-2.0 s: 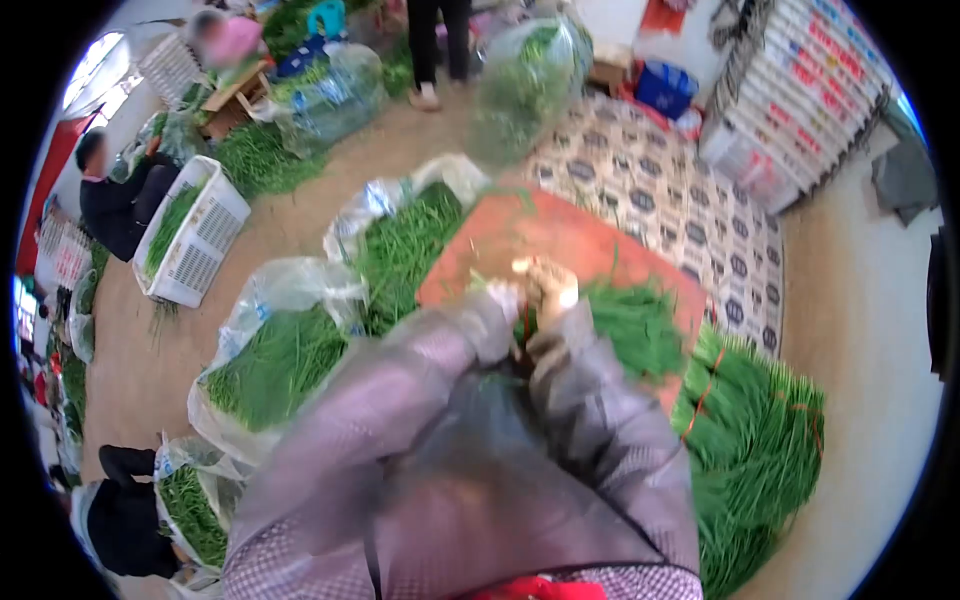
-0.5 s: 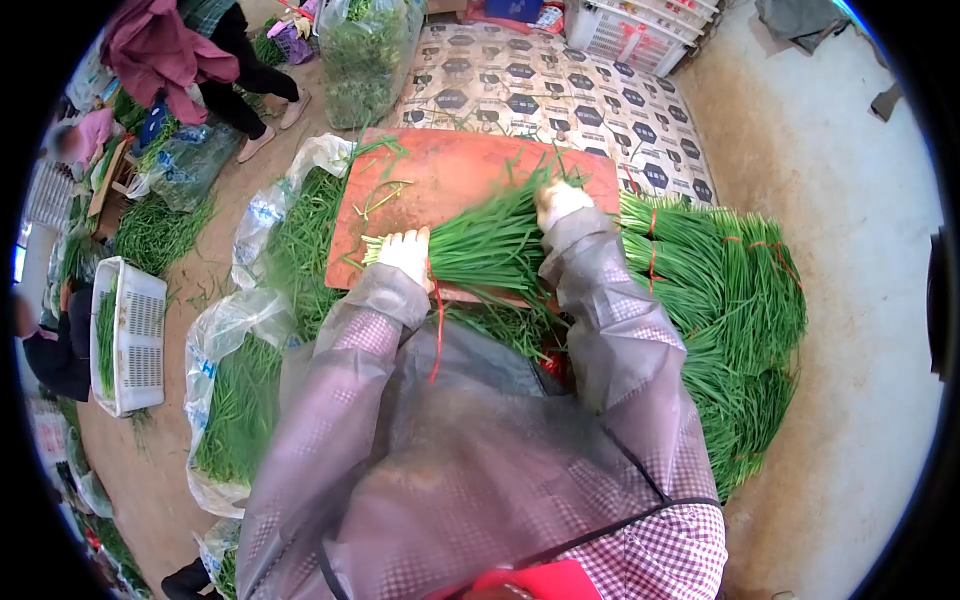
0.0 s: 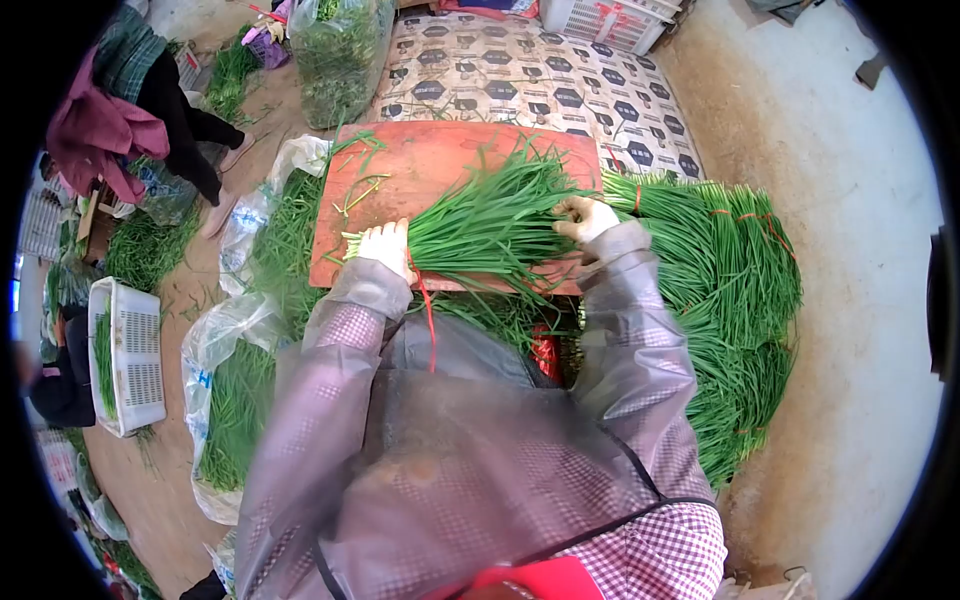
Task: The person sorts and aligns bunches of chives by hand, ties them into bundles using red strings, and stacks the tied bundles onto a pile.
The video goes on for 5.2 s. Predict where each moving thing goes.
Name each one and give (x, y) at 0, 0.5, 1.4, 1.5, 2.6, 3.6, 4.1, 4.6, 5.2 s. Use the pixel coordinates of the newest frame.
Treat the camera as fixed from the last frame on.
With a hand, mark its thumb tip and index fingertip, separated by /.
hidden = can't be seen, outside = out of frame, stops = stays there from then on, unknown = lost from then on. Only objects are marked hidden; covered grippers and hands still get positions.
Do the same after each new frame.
chive bundle tied with red string: (477, 229) (479, 226) (487, 221) (486, 221) (286, 288) (212, 341) (209, 346) (203, 351) (203, 357)
left hand: (414, 270)/(400, 219) (412, 272)/(402, 218) (412, 271)/(401, 221) (414, 270)/(400, 223) (262, 301)/(286, 274) (191, 372)/(211, 333) (190, 372)/(210, 333) (186, 379)/(198, 340) (188, 384)/(201, 343)
right hand: (556, 228)/(563, 214) (597, 189)/(593, 184) (525, 266)/(510, 274) (471, 310)/(460, 318) (290, 330)/(309, 234) (308, 411)/(287, 394) (316, 429)/(282, 422) (366, 454)/(358, 445) (303, 429)/(282, 427)

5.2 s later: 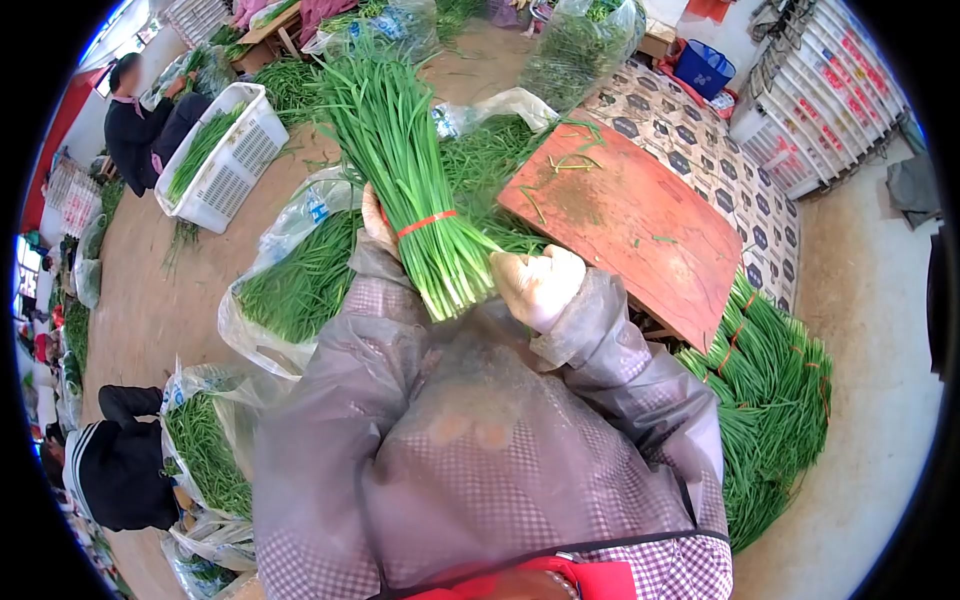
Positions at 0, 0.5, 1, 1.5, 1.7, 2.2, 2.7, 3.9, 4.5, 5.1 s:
chive bundle tied with red string: (403, 172) (398, 172) (320, 179) (352, 175) (355, 180) (338, 177) (338, 181) (410, 154) (687, 114) (754, 227)
left hand: (367, 182)/(410, 162) (358, 178)/(404, 156) (285, 199)/(318, 163) (315, 196)/(344, 165) (316, 198)/(348, 164) (302, 197)/(328, 168) (307, 200)/(332, 169) (379, 171)/(412, 151) (645, 189)/(656, 165) (743, 222)/(739, 190)
right hand: (513, 276)/(503, 260) (556, 297)/(550, 287) (594, 309)/(580, 285) (480, 270)/(476, 260) (478, 269)/(476, 272) (563, 292)/(564, 298) (474, 260)/(459, 234) (509, 227)/(536, 149) (681, 210)/(700, 159) (743, 237)/(745, 213)

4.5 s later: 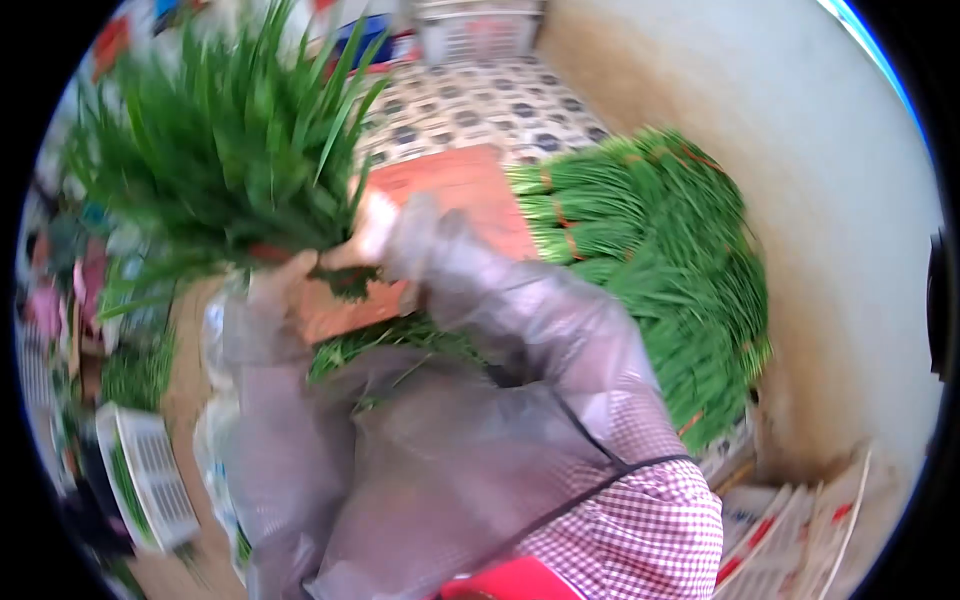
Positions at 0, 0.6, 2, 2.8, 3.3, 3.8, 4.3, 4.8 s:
chive bundle tied with red string: (255, 187) (487, 185) (759, 326) (722, 349) (721, 339) (693, 351) stops
left hand: (310, 266)/(304, 231) (392, 193)/(376, 161) (526, 239)/(548, 225) (333, 262)/(343, 247) (280, 301)/(288, 287) (217, 388)/(220, 371) (210, 470)/(211, 456) (217, 483)/(218, 469)
right hand: (326, 267)/(302, 202) (393, 215)/(386, 183) (657, 297)/(654, 241) (683, 355)/(703, 342) (693, 351)/(709, 336) (564, 306)/(561, 298) (527, 389)/(527, 386) (536, 393)/(536, 390)

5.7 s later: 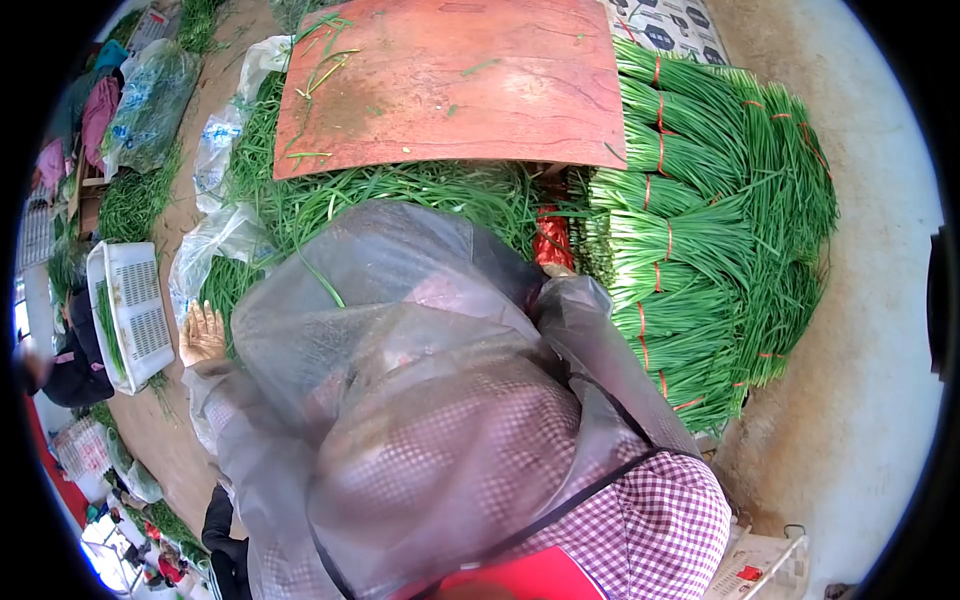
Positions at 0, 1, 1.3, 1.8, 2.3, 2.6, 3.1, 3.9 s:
clear plastic bag of chives: (219, 273) (219, 273) (219, 273) (219, 273) (219, 273) (219, 273) (224, 346) (232, 347)
red string: hidden (550, 258) (550, 229) (526, 84) (458, 56) (385, 88) (392, 84) (406, 88)
left hand: (184, 321)/(191, 303) (191, 326)/(196, 308) (193, 324)/(199, 307) (195, 342)/(199, 324) (206, 348)/(214, 331) (233, 382)/(237, 368) (257, 397)/(255, 389) (304, 402)/(294, 395)
right hand: (554, 282)/(552, 277) (558, 263)/(555, 255) (578, 198)/(574, 181) (460, 82)/(453, 83) (443, 84)/(440, 93) (351, 143)/(355, 156) (352, 137)/(360, 148) (349, 138)/(362, 148)

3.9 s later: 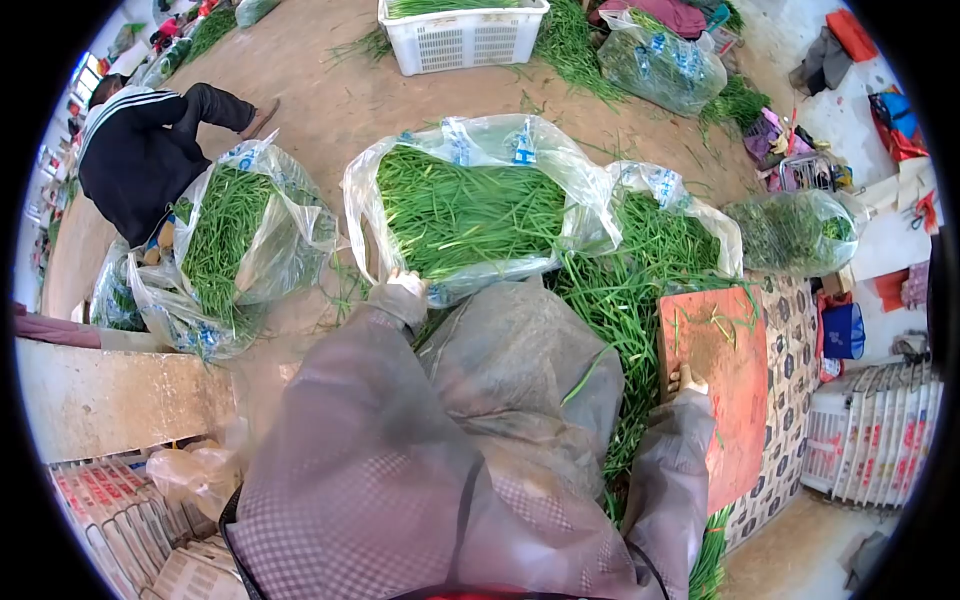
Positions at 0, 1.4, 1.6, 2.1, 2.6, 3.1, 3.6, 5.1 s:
loose bunch of chives: (471, 217) (471, 217) (471, 217) (471, 217) (471, 217) (471, 217) (471, 217) (451, 228)
red string: (720, 412) (718, 429) (716, 436) (716, 444) (713, 456) hidden hidden hidden
left hand: (424, 301)/(425, 284) (444, 269)/(436, 269) (436, 274)/(434, 269) (439, 284)/(432, 276) (423, 279)/(414, 259) (382, 194)/(342, 156) (355, 132)/(352, 133) (382, 127)/(377, 113)
right hand: (684, 363)/(677, 375) (686, 362)/(675, 375) (685, 363)/(673, 375) (684, 367)/(671, 376) (680, 371)/(671, 377) (670, 321)/(664, 328) (447, 172)/(443, 164) (461, 224)/(437, 187)

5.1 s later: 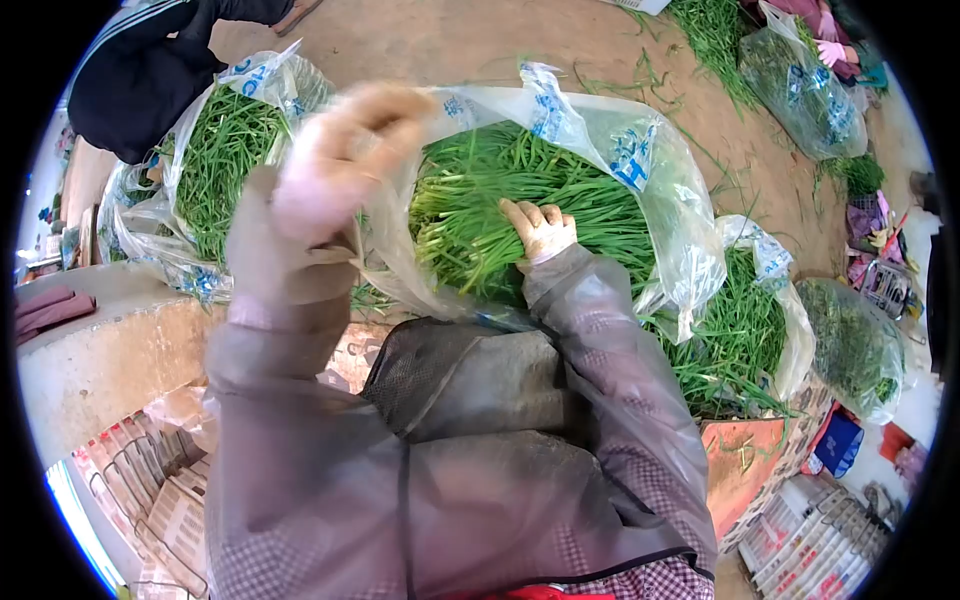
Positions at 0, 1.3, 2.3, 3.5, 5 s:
loose bunch of chives: (510, 232) (530, 249) (543, 280) (581, 281) (638, 485)
left hand: (420, 138)/(418, 96) (480, 327)/(460, 246) (558, 321)/(555, 303) (584, 297)/(582, 321) (524, 597)/(522, 539)
right hand: (524, 256)/(506, 202) (508, 276)/(490, 274) (573, 298)/(550, 283) (610, 318)/(583, 309) (607, 580)/(617, 545)

